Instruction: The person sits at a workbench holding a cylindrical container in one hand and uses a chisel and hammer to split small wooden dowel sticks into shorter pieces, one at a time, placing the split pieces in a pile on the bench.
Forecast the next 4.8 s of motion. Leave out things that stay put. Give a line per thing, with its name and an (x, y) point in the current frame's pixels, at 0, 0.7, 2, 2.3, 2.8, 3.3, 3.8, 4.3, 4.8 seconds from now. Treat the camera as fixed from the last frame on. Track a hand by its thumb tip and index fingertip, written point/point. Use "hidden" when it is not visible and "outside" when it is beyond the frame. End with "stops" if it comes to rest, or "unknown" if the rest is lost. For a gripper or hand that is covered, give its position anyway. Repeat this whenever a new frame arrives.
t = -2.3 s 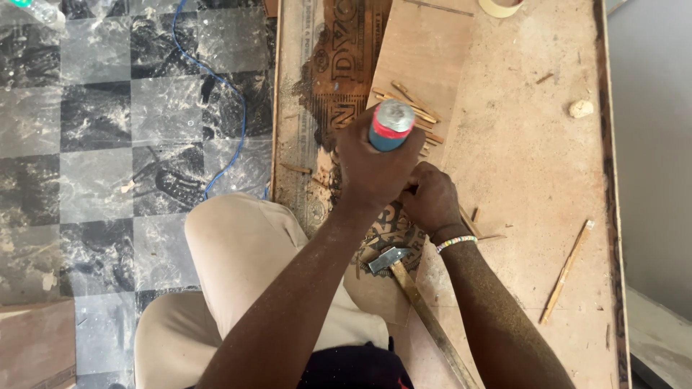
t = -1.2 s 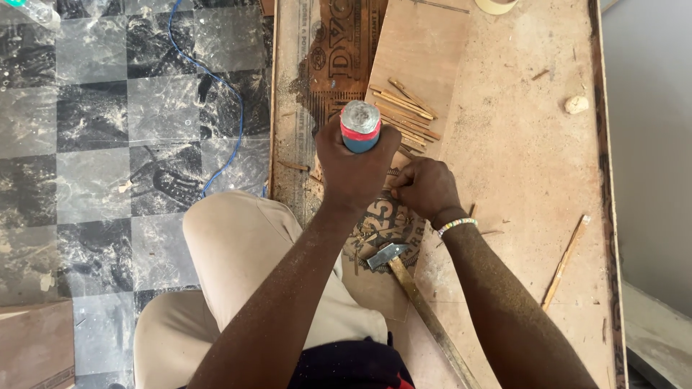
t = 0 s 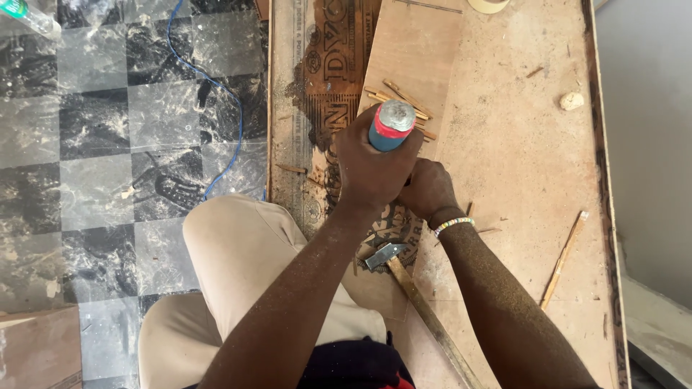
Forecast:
chisel with blue and red handle: (388, 131) (376, 140) (375, 144) (372, 147) (359, 145) (339, 156) (391, 151) (461, 157) (79, 192)
hammer with wooden handle: (412, 296) (412, 296) (464, 237) (558, 149) (587, 182) (420, 279) (429, 303) stops
left hand: (416, 129)/(407, 119) (402, 132)/(395, 135) (402, 137)/(398, 140) (400, 139)/(396, 142) (387, 134)/(375, 136) (372, 144)/(359, 154) (415, 149)/(403, 148) (468, 165)/(451, 156) (140, 168)/(76, 170)
right hand: (390, 186)/(403, 179) (396, 188)/(396, 178) (465, 296)/(475, 289) (576, 272)/(632, 181) (558, 282)/(606, 223) (429, 329)/(441, 299) (420, 252)/(427, 234) (392, 197)/(399, 177) (385, 193)/(385, 186)

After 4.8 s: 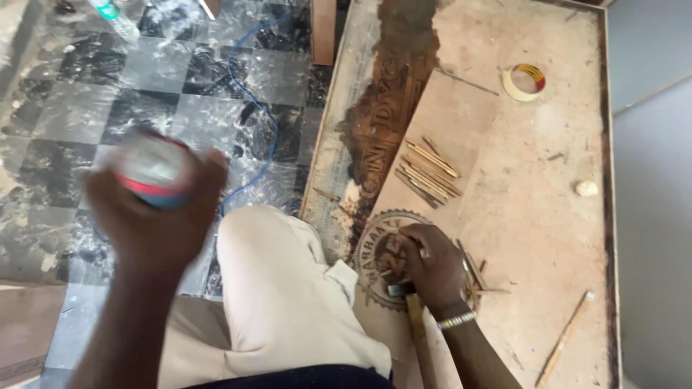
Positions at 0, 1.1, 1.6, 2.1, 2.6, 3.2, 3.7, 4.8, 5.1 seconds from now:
chisel with blue and red handle: (160, 182) (244, 342) (272, 288) (239, 272) (360, 203) (381, 263) (360, 257) stops
thin wooden dowel stick: hidden (320, 321) (359, 304) (483, 277) (485, 275) hidden hidden hidden hidden
left hand: (213, 172)/(165, 162) (291, 323)/(276, 314) (316, 273)/(285, 278) (330, 240)/(299, 265) (409, 188)/(385, 206) (419, 245)/(397, 255) (398, 238)/(380, 254) stops
right hand: (405, 238)/(406, 232) (350, 327)/(356, 330) (378, 327)/(390, 325) (492, 299)/(496, 291) (439, 302)/(443, 290) (435, 217)/(438, 213) (436, 214)/(439, 206) (465, 170)/(464, 168) (464, 169)/(469, 160)

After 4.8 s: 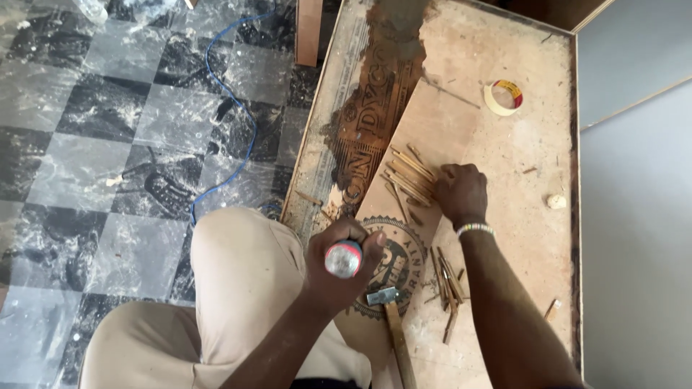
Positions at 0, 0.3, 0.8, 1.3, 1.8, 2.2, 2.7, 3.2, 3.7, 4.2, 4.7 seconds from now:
chisel with blue and red handle: (344, 257) (341, 260) (338, 257) (327, 237) (319, 181) (301, 191) (392, 161) (400, 170) (401, 173) (406, 184) (405, 190)
hammer with wooden handle: (396, 333) (396, 333) (396, 333) (396, 333) (396, 333) (396, 333) (396, 333) (396, 333) (396, 333) (396, 333) (419, 315)
thin wooden dowel stick: hidden hidden hidden (402, 205) (381, 235) (379, 228) (381, 233) (383, 236) (383, 238) hidden hidden
brownish wooden dowel stick: (422, 162) (426, 156) (437, 156) stops
left hand: (381, 238)/(363, 255) (378, 239)/(359, 255) (374, 239)/(357, 251) (365, 218)/(349, 236) (365, 169)/(343, 189) (348, 171)/(328, 193) (419, 172)/(406, 175) (426, 182)/(416, 178) (424, 185)/(414, 182) (428, 195)/(426, 190) (428, 199)/(424, 195)
right hand: (440, 177)/(439, 175) (440, 176)/(445, 168) (425, 179)/(429, 178) (412, 236)/(411, 226) (400, 251)/(399, 245) (397, 243)/(397, 237) (390, 245)/(391, 235) (389, 243)/(390, 237) (390, 246)/(392, 241) (401, 304)/(423, 282) (427, 366)/(422, 353)

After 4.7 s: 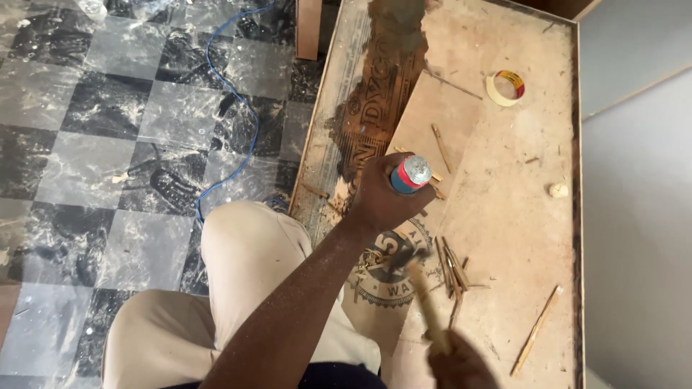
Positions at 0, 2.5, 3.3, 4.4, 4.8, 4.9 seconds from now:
chisel with blue and red handle: (407, 177) (407, 162) (426, 177) (97, 306) (62, 303) (57, 304)
hammer with wooden handle: (425, 300) (410, 314) (409, 332) stops
thin wooden dowel stick: hidden hidden hidden (397, 212) (365, 228) (358, 237)
left hand: (429, 185)/(426, 182) (433, 173)/(417, 153) (440, 209)/(433, 197) (184, 276)/(154, 295) (151, 267)/(125, 303) (146, 270)/(113, 302)
right hand: (435, 350)/(430, 338) (429, 325)/(436, 321) (396, 232)/(402, 231) (403, 231)/(405, 235) (378, 242)/(384, 238) (374, 248)/(378, 243)

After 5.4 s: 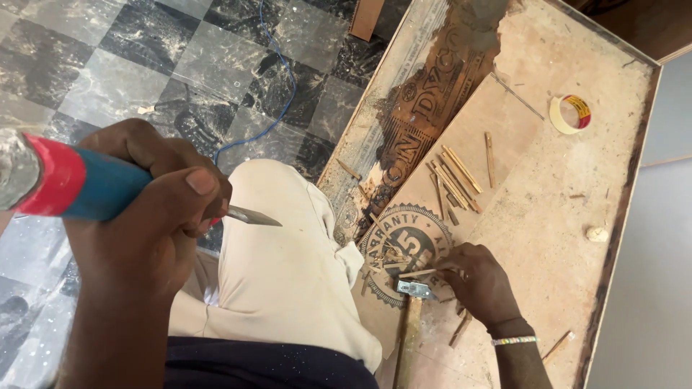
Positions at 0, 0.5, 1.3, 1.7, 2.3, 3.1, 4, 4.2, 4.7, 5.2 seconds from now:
chisel with blue and red handle: (114, 187) (87, 191) (76, 204) (69, 207) (92, 211) (143, 194) (142, 195) (286, 170) (454, 141) (460, 145)
thin wooden dowel stick: (418, 272) (385, 268) (387, 234) (429, 235) (425, 230) (446, 231) hidden hidden (456, 258) (456, 258)
left hand: (199, 181)/(166, 198) (177, 179)/(145, 199) (167, 191)/(134, 215) (157, 186)/(131, 218) (178, 192)/(147, 226) (211, 180)/(186, 216) (213, 180)/(190, 217) (356, 178)/(333, 179) (487, 152)/(470, 157) (491, 158)/(477, 165)
right hand: (437, 271)/(437, 266) (408, 266)/(408, 266) (408, 247)/(410, 245) (423, 246)/(428, 239) (425, 253)/(426, 246) (449, 236)/(453, 239) (436, 226)/(440, 219) (445, 240)/(455, 229) (375, 338)/(421, 317) (375, 336)/(418, 319)

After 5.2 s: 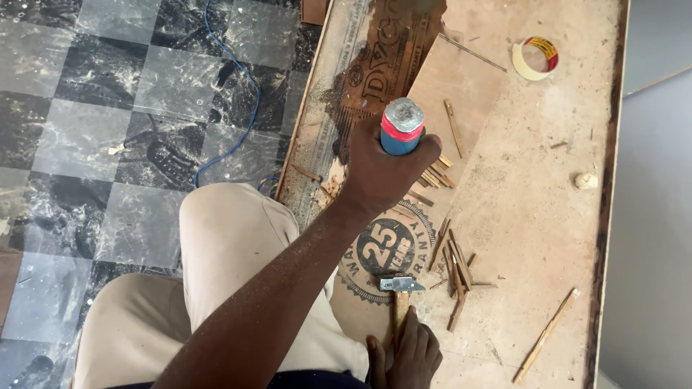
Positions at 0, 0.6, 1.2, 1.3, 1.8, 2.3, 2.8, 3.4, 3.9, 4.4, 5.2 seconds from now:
chisel with blue and red handle: (400, 133) (395, 141) (426, 164) (449, 166) (402, 162) (414, 152) (416, 151) (436, 168) (433, 173) stops
hammer with wooden handle: (401, 318) (401, 318) (400, 321) (403, 320) (400, 320) (401, 320) (402, 321) (409, 313) (563, 234) (510, 240) (604, 226)
left hand: (436, 140)/(423, 151) (429, 145)/(415, 156) (455, 172)/(450, 150) (473, 183)/(466, 157) (454, 171)/(437, 170) (459, 163)/(448, 160) (462, 164)/(454, 154) (475, 183)/(464, 167) (474, 190)/(463, 177) (470, 193)/(460, 179) (467, 187)/(458, 175)
right hand: (373, 337)/(416, 312) (375, 340)/(419, 315) (386, 336)/(410, 308) (387, 334)/(412, 308) (386, 333)/(412, 309) (386, 333)/(412, 309) (387, 334)/(413, 311) (398, 335)/(415, 308) (519, 311)/(593, 247) (503, 301)/(549, 244) (539, 300)/(634, 243)

